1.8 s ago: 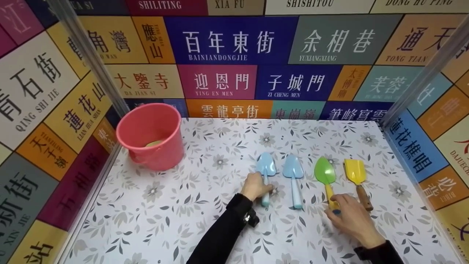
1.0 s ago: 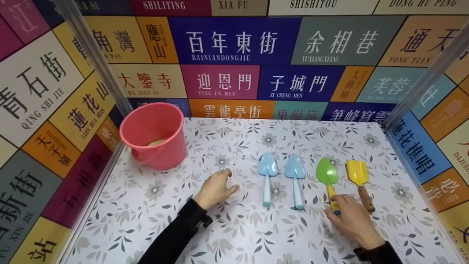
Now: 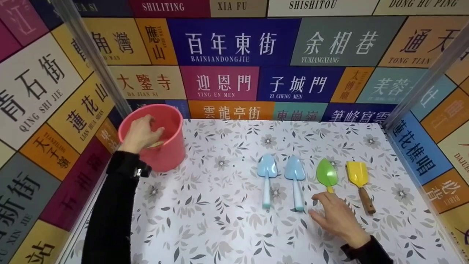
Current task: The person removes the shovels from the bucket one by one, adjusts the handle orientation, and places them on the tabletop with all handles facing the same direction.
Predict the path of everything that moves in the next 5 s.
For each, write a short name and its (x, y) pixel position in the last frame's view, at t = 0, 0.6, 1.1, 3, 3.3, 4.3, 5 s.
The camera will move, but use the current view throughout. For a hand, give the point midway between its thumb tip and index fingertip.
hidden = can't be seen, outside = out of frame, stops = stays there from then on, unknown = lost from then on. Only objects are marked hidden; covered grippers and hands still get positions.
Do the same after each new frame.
light green shovel with wooden handle: (156, 144) (156, 144) hidden hidden hidden (155, 129) (149, 133)
left hand: (164, 123) (163, 136) (167, 141) unknown
right hand: (315, 202) (305, 204) stops

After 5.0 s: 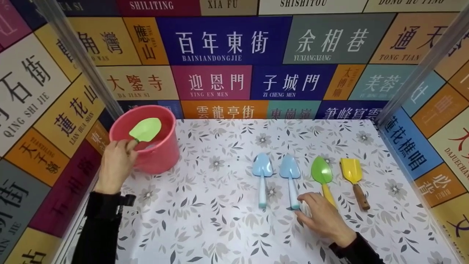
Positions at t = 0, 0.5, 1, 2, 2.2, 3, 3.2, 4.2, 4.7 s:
light green shovel with wooden handle: (141, 135) (156, 141) (187, 155) (250, 177) (259, 183) (273, 188) (273, 188) (272, 181) (271, 184)
left hand: (137, 143) (152, 152) (183, 165) (241, 183) (248, 187) (263, 193) (264, 192) (266, 185) (265, 186)
right hand: (301, 203) (302, 198) (302, 194) (290, 175) (288, 172) (286, 172) stops

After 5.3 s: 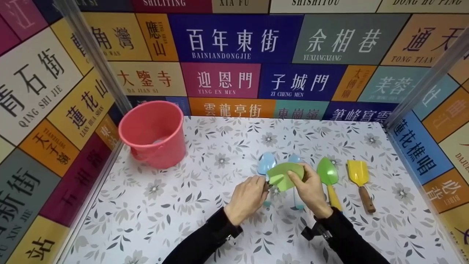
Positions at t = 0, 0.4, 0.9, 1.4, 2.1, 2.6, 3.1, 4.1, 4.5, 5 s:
light green shovel with wooden handle: (276, 181) (263, 166) (243, 159) (239, 169) stops
left hand: (269, 183) (259, 174) (246, 170) (244, 180) (244, 181) (246, 179) (246, 178) (202, 143) (172, 123) (162, 134)
right hand: (294, 166) (306, 173) (323, 190) (330, 202) (330, 207) (330, 207) (329, 207) (327, 206) (324, 207) (310, 209)

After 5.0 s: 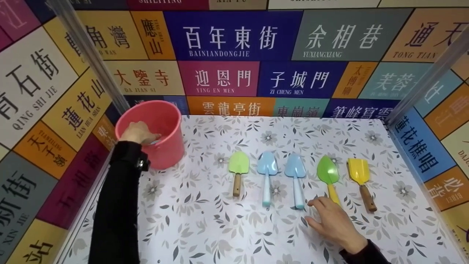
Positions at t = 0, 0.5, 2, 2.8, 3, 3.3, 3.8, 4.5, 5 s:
green pointed shovel with wooden handle: hidden hidden hidden hidden hidden hidden (143, 138) (140, 135) (162, 130)
left hand: (160, 134) (162, 140) (157, 135) (150, 127) (150, 130) (144, 133) (139, 135) (133, 134) (154, 134)
right hand: (311, 209) (305, 210) (305, 210) (305, 210) (305, 210) (306, 210) (305, 209) (307, 205) (310, 197)

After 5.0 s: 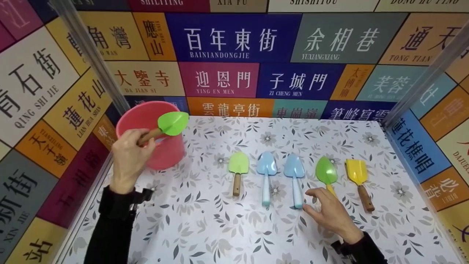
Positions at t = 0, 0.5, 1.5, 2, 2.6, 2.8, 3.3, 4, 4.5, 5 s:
green pointed shovel with wooden handle: (163, 129) (222, 151) (279, 183) (281, 185) (279, 183) (278, 183) (277, 184) (276, 185) (276, 183) (259, 170)
left hand: (155, 133) (213, 155) (268, 187) (271, 189) (271, 184) (270, 187) (271, 189) (272, 190) (271, 188) (254, 177)
right hand: (309, 196) (308, 185) (300, 166) (302, 167) (300, 164) (298, 164) (296, 166) (295, 166) (296, 164) (308, 170)

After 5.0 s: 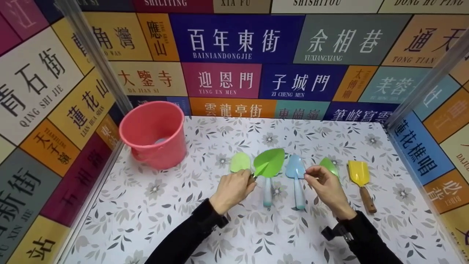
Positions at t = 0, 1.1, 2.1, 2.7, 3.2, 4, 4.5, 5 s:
green pointed shovel with wooden handle: (261, 170) (213, 165) (211, 169) stops
left hand: (256, 178) (216, 174) (215, 180) (215, 179) (216, 178) (215, 174) (200, 149) (169, 127)
right hand: (310, 171) (325, 202) (327, 207) (327, 207) (326, 206) (327, 206) (320, 209) (299, 211)

